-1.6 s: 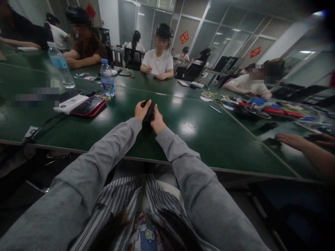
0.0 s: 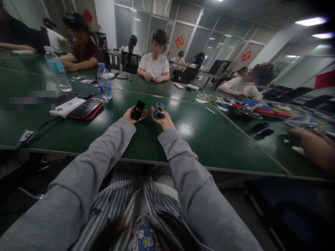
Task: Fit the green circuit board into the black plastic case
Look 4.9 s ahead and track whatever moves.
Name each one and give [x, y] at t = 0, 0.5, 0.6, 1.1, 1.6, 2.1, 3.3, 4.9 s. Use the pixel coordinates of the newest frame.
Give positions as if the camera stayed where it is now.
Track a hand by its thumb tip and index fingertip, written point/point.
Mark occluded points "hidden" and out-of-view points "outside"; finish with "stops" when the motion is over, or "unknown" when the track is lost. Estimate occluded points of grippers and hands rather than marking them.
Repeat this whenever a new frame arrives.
black plastic case: [138, 110] [138, 110] [138, 110] [139, 111] [142, 112] [142, 113] [140, 112] [149, 110]
green circuit board: [159, 111] [160, 112] [161, 112] [155, 109] [147, 109] [146, 111] [142, 110] [154, 113]
left hand: [136, 106]/[143, 106] [136, 106]/[142, 105] [136, 106]/[142, 106] [136, 106]/[143, 105] [140, 106]/[147, 106] [140, 107]/[145, 106] [137, 107]/[144, 106] [148, 108]/[145, 101]
right hand: [158, 109]/[154, 105] [160, 112]/[159, 107] [160, 112]/[159, 107] [158, 108]/[157, 104] [151, 104]/[153, 103] [149, 101]/[149, 102] [154, 112]/[152, 110] [157, 108]/[153, 108]

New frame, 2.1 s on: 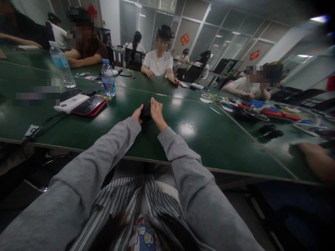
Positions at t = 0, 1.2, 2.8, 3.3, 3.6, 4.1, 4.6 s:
black plastic case: [145, 112] [143, 110] [152, 109] [146, 109] [142, 109] [142, 109] [145, 110]
green circuit board: [149, 109] [145, 108] [157, 111] [159, 111] [160, 111] [160, 112] [154, 103]
left hand: [143, 105]/[148, 104] [140, 105]/[147, 104] [151, 107]/[148, 99] unknown
right hand: [152, 99]/[152, 101] [157, 110]/[155, 108] [161, 106]/[157, 106] [163, 109]/[157, 106] [163, 109]/[156, 106] [162, 109]/[157, 106] [157, 100]/[155, 102]

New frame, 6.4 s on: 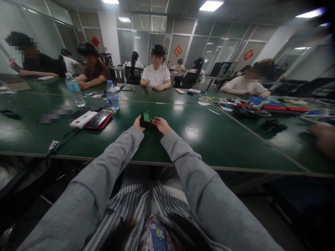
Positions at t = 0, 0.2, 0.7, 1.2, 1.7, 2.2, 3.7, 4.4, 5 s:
black plastic case: [145, 119] [145, 119] [150, 120] [154, 118] [153, 116] [140, 117] [145, 119] stops
green circuit board: [147, 117] [147, 117] hidden hidden hidden [165, 116] hidden [147, 116] [147, 117]
left hand: [142, 114]/[148, 113] [143, 114]/[149, 114] [152, 115]/[150, 112] [155, 117]/[152, 110] [152, 117]/[150, 107] [137, 113]/[142, 112] [141, 115]/[147, 114] stops
right hand: [157, 119]/[155, 116] [157, 118]/[155, 116] [156, 114]/[151, 114] [158, 114]/[152, 114] [159, 115]/[153, 114] [169, 115]/[162, 112] unknown

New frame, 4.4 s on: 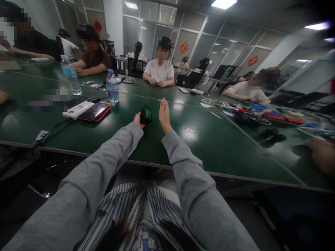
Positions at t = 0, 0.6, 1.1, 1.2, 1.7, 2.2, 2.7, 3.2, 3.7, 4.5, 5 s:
black plastic case: [146, 115] [145, 115] [145, 115] [145, 115] [147, 113] [154, 115] [155, 116] [149, 109] [144, 111] [143, 114] [144, 115]
green circuit board: [148, 113] [148, 113] [148, 113] [148, 113] hidden hidden hidden [156, 115] [162, 115] stops
left hand: [141, 112]/[146, 110] [142, 112]/[146, 111] [142, 112]/[146, 111] [142, 111]/[146, 111] [146, 109]/[148, 107] [156, 113]/[151, 104] [156, 115]/[153, 107] [147, 107]/[146, 102] [139, 112]/[144, 110] [138, 111]/[146, 108] [138, 111]/[147, 109]
right hand: [163, 99]/[161, 97] [171, 105]/[165, 104] [168, 115]/[164, 113] [168, 115]/[164, 114] [163, 114]/[157, 113] [160, 113]/[157, 112] [159, 112]/[155, 112] [160, 113]/[158, 112] [164, 116]/[160, 112] stops

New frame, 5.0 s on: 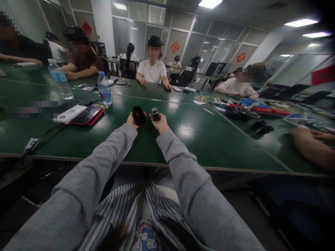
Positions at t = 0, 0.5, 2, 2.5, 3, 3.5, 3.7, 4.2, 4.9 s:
black plastic case: [139, 116] [140, 116] [140, 117] [141, 117] [146, 117] [147, 115] [147, 115] [149, 110] [137, 113]
green circuit board: [155, 114] [148, 107] [142, 114] [142, 115] hidden hidden hidden [152, 118] [156, 116]
left hand: [132, 112]/[141, 109] [133, 111]/[142, 110] [133, 112]/[143, 110] [136, 110]/[143, 110] [143, 111]/[145, 110] [147, 113]/[144, 107] [148, 115]/[146, 107] [147, 111]/[146, 104] [134, 113]/[139, 110]
right hand: [158, 113]/[156, 110] [150, 108]/[149, 103] [148, 108]/[146, 110] [154, 113]/[150, 114] [152, 113]/[149, 113] [152, 113]/[148, 113] [152, 113]/[148, 113] [155, 114]/[151, 113] [157, 116]/[154, 112]

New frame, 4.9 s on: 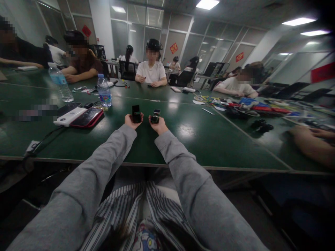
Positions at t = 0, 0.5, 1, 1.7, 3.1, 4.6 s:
black plastic case: [136, 114] [139, 114] [142, 116] [142, 117] [139, 117] [147, 116]
green circuit board: [155, 116] [155, 116] [157, 115] [162, 111] [140, 113] hidden
left hand: [133, 114]/[139, 111] [133, 107]/[140, 111] [132, 109]/[141, 112] [133, 111]/[140, 112] [135, 111]/[142, 110] unknown
right hand: [156, 117]/[154, 113] [156, 116]/[154, 114] [160, 114]/[158, 113] [164, 109]/[163, 107] [140, 116]/[140, 108] [152, 111]/[148, 113]

